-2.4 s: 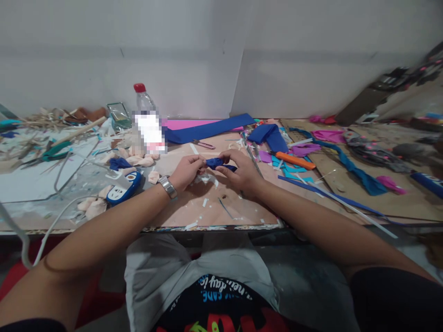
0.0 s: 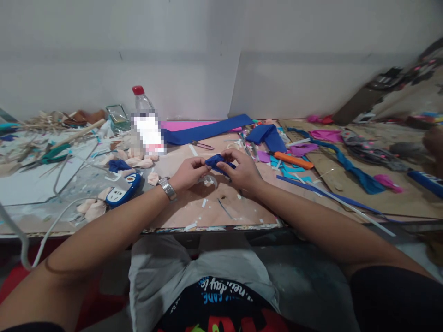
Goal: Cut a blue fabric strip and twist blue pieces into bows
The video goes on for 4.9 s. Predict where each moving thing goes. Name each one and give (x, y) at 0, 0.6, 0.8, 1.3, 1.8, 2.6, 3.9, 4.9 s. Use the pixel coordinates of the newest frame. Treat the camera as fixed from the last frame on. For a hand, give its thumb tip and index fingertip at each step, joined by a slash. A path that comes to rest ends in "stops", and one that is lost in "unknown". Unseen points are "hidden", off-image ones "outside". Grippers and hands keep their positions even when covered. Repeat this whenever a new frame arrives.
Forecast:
left hand: (213, 169)/(207, 171) (216, 171)/(210, 172) (211, 165)/(206, 164) (215, 165)/(210, 162) (217, 171)/(213, 170) (217, 170)/(215, 163) (216, 168)/(213, 162) (213, 163)/(215, 160)
right hand: (215, 163)/(219, 159) (217, 160)/(220, 159) (217, 160)/(220, 158) (211, 171)/(215, 165) (215, 165)/(217, 162) (211, 173)/(216, 166) (216, 166)/(217, 165) (216, 166)/(216, 161)

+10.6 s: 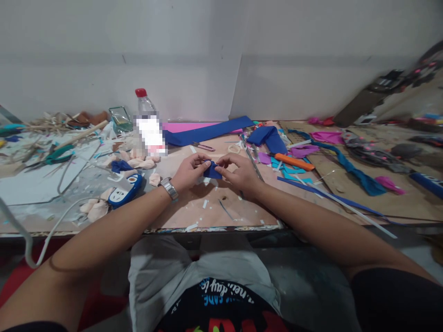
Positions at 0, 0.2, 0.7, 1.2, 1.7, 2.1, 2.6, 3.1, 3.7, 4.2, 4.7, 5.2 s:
left hand: (216, 162)/(211, 161) (215, 162)/(210, 163) (214, 165)/(210, 163) (214, 166)/(215, 163) (219, 173)/(219, 151) (219, 178)/(219, 148) (220, 181)/(220, 152) (217, 174)/(220, 167) (216, 171)/(216, 176) (216, 171)/(216, 176) (215, 170)/(215, 172) (215, 168)/(211, 173)
right hand: (216, 168)/(217, 166) (216, 169)/(216, 166) (217, 168)/(217, 169) (218, 168)/(219, 168) (214, 170)/(215, 162) (213, 175)/(206, 164) (214, 175)/(212, 168) (214, 172)/(213, 164) (214, 172)/(212, 168) (214, 169)/(213, 169) (214, 169)/(216, 171) (215, 169)/(220, 176)

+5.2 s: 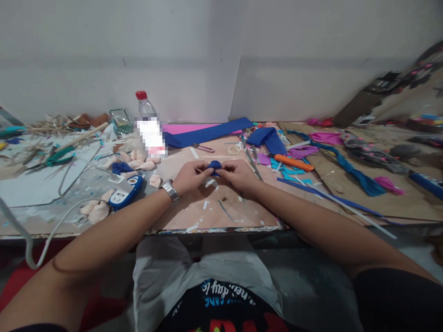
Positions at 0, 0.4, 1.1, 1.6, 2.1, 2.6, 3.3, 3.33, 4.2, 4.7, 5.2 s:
left hand: (215, 169)/(211, 174) (214, 165)/(211, 171) (212, 165)/(213, 172) (214, 170)/(215, 172) (220, 180)/(216, 162) (212, 168)/(211, 159) (214, 169)/(213, 163) (213, 169)/(213, 164) (212, 170)/(210, 170) (218, 170)/(217, 172) (218, 168)/(219, 168)
right hand: (215, 170)/(220, 177) (215, 172)/(217, 177) (213, 176)/(214, 163) (214, 173)/(213, 166) (214, 171)/(214, 163) (220, 160)/(218, 156) (216, 167)/(213, 162) stops

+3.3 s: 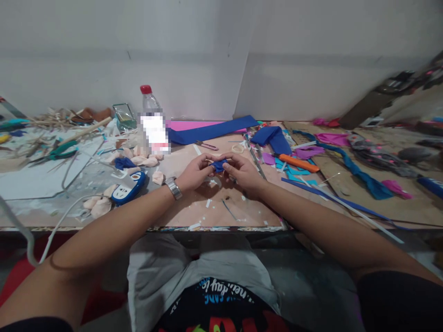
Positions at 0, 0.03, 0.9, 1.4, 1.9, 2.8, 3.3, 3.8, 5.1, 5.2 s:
left hand: (218, 167)/(218, 162) (218, 167)/(217, 162) (216, 168)/(214, 168) (222, 168)/(222, 170) (223, 166)/(223, 166) (224, 171)/(217, 175) (224, 174)/(217, 177) (220, 168)/(215, 173) stops

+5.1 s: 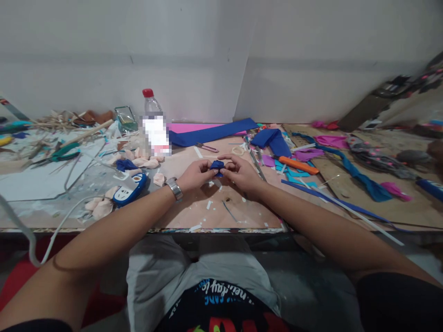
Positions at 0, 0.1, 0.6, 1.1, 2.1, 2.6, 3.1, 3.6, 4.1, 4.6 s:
right hand: (220, 171)/(217, 159) (220, 171)/(217, 159) (224, 167)/(221, 157) (223, 170)/(221, 171) (220, 170)/(224, 163) (220, 171)/(225, 161) (219, 174)/(218, 159) (215, 175)/(218, 174) (218, 170)/(221, 168) (219, 170)/(220, 169)

